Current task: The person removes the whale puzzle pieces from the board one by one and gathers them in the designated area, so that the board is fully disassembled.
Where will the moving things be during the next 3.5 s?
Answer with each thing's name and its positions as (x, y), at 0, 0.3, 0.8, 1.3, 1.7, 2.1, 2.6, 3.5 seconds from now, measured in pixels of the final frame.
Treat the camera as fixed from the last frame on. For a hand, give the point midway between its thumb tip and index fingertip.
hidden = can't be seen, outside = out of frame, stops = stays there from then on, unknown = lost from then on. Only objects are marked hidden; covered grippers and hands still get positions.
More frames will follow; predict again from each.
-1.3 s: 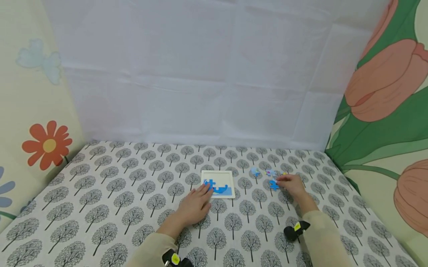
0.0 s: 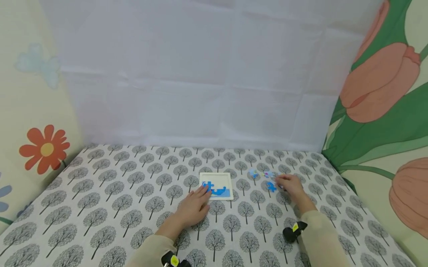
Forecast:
right hand: (262, 177) (261, 176) (251, 172) (231, 171) (217, 171) (203, 173) (200, 176) (197, 180)

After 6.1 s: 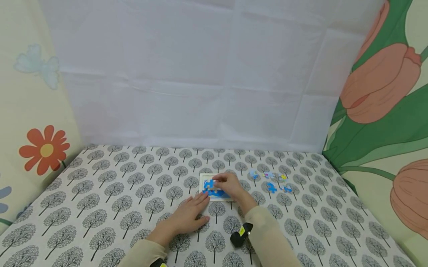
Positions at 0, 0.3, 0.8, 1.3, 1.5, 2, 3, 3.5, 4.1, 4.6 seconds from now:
blue edge puzzle piece: (209, 183) (211, 182) (216, 179) (228, 178) (235, 178) (245, 177) (257, 179) (258, 182) (257, 185) (257, 186)
right hand: (199, 180) (201, 179) (207, 176) (219, 175) (225, 175) (234, 175) (247, 177) (248, 179) (246, 182) (246, 182)

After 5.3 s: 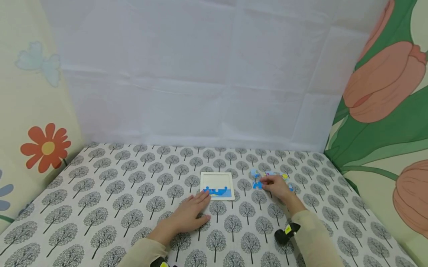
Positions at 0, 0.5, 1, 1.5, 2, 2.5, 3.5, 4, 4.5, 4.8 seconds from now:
right hand: (246, 182) (246, 181) (246, 178) (243, 175) (229, 176) (218, 180) (213, 188) stops

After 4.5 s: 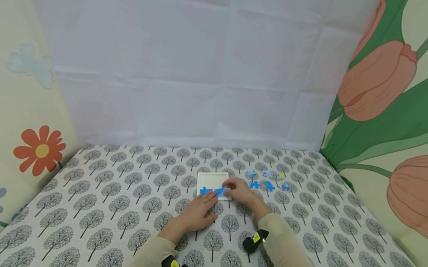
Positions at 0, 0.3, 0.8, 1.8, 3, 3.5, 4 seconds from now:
light blue corner puzzle piece: (221, 191) (222, 191) (222, 191) (225, 189) (242, 183) (255, 182) (265, 183)
right hand: (209, 187) (209, 187) (208, 189) (210, 187) (228, 180) (240, 180) (250, 180)

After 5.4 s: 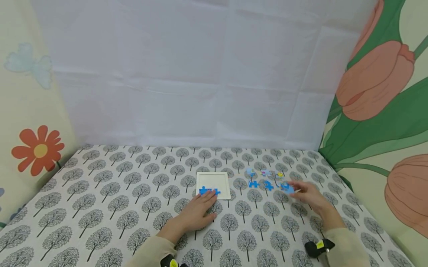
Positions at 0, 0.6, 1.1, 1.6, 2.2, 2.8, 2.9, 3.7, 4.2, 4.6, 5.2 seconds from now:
light blue corner puzzle piece: (288, 188) (290, 192) (290, 195) (289, 197) stops
right hand: (273, 187) (275, 190) (275, 192) (274, 194) (273, 196) (273, 197) (273, 197) (276, 189) (268, 180) (254, 175) (231, 175)

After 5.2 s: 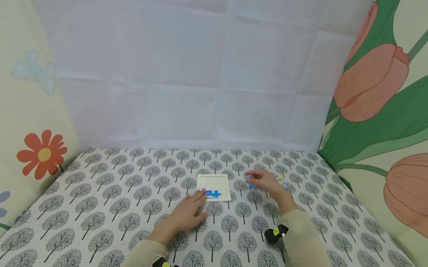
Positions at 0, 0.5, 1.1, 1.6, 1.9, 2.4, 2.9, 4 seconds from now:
right hand: (231, 176) (213, 183) (205, 187) (203, 191) stops

